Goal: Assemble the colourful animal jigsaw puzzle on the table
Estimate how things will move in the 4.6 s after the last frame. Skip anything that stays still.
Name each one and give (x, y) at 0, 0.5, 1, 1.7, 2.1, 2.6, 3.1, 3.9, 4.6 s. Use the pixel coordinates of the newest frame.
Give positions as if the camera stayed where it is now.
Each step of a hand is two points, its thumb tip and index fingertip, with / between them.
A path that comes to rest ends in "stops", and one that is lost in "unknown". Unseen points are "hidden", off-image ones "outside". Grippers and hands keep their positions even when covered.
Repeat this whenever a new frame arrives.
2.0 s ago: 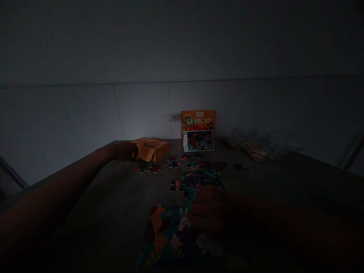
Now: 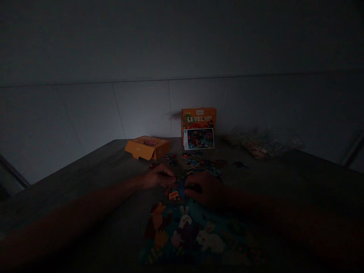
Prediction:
orange and blue puzzle piece: (177, 192) (177, 196) (162, 203) (159, 205) (158, 205) (159, 202) (159, 201) (160, 199) (160, 198)
left hand: (177, 182)/(169, 190) (178, 187)/(170, 193) (162, 198)/(151, 197) (158, 200)/(147, 197) (152, 208)/(142, 200) (152, 197)/(145, 196) (158, 194)/(165, 192) (162, 193)/(164, 190) (162, 192)/(165, 189)
right hand: (186, 193)/(188, 193) (187, 197)/(187, 197) (187, 197)/(186, 198) (182, 246)/(164, 220) (182, 242)/(164, 219) (183, 240)/(164, 220) (182, 237)/(165, 219) (182, 235)/(165, 220) (181, 233)/(165, 218)

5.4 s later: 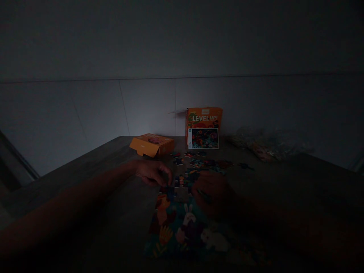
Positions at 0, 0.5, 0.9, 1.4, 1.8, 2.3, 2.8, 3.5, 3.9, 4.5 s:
dark red puzzle piece: hidden hidden hidden (161, 165) (159, 165) (169, 166) (170, 165) (169, 169) stops
left hand: (166, 189)/(169, 186) (166, 188)/(168, 186) (166, 188)/(169, 186) (167, 154)/(168, 155) (160, 157)/(158, 159) (170, 164)/(170, 167) (169, 163)/(169, 165) (170, 167)/(172, 167) stops
right hand: (195, 191)/(195, 197) (199, 172)/(202, 182) (200, 172)/(200, 181) (199, 175)/(200, 184) (199, 176)/(201, 184) (198, 176)/(202, 185) (198, 177)/(202, 186) (194, 191)/(194, 191) unknown

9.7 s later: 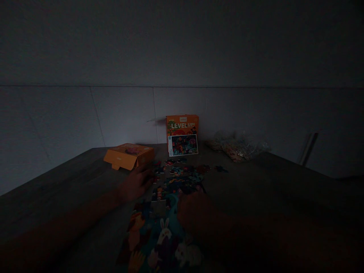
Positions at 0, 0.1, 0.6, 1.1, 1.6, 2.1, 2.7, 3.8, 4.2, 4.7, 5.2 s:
left hand: (152, 178)/(154, 179) (152, 178)/(154, 179) (148, 177)/(149, 178) (155, 182)/(158, 176) (155, 182)/(157, 177) (154, 181)/(157, 178) (154, 180)/(159, 176) (158, 190)/(167, 188) (157, 184)/(164, 182) (157, 183)/(161, 184) (157, 182)/(166, 181)

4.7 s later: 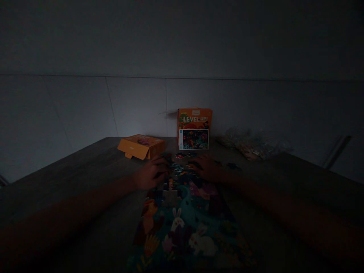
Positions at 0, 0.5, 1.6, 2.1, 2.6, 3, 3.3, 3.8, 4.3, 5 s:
purple puzzle piece with orange and pink markings: hidden (192, 163) (181, 176) (180, 176) (182, 174) (181, 175) (182, 175) (182, 175) (182, 173) (177, 171)
left hand: (168, 174)/(172, 175) (168, 173)/(176, 173) (166, 174)/(178, 160) (163, 181)/(181, 176) (168, 183)/(182, 176) (169, 184)/(182, 177) (169, 183)/(182, 176) (178, 171)/(184, 163) (177, 175)/(179, 177) (176, 171)/(174, 168)
right hand: (191, 166)/(189, 163) (197, 164)/(192, 156) (189, 170)/(183, 166) (192, 169)/(190, 168) (225, 165)/(222, 156) (211, 168)/(198, 162) (207, 162)/(204, 163) (195, 172)/(188, 167) (193, 180)/(191, 179) (191, 175)/(189, 174)

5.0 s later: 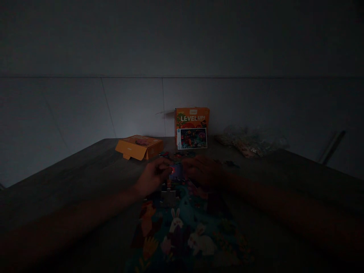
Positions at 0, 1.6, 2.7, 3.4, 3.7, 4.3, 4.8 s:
purple puzzle piece with orange and pink markings: (176, 171) (166, 171) (164, 170) (176, 179) stops
left hand: (175, 171)/(172, 168) (166, 163)/(162, 166) (166, 162)/(164, 164) (175, 176)/(177, 171) (174, 176)/(175, 173) (156, 165)/(154, 161) (155, 165)/(150, 166)
right hand: (190, 174)/(188, 173) (187, 175)/(187, 175) (190, 167)/(193, 170) (207, 162)/(202, 159) (207, 161)/(203, 160) (208, 157)/(203, 159) (208, 158)/(203, 160)

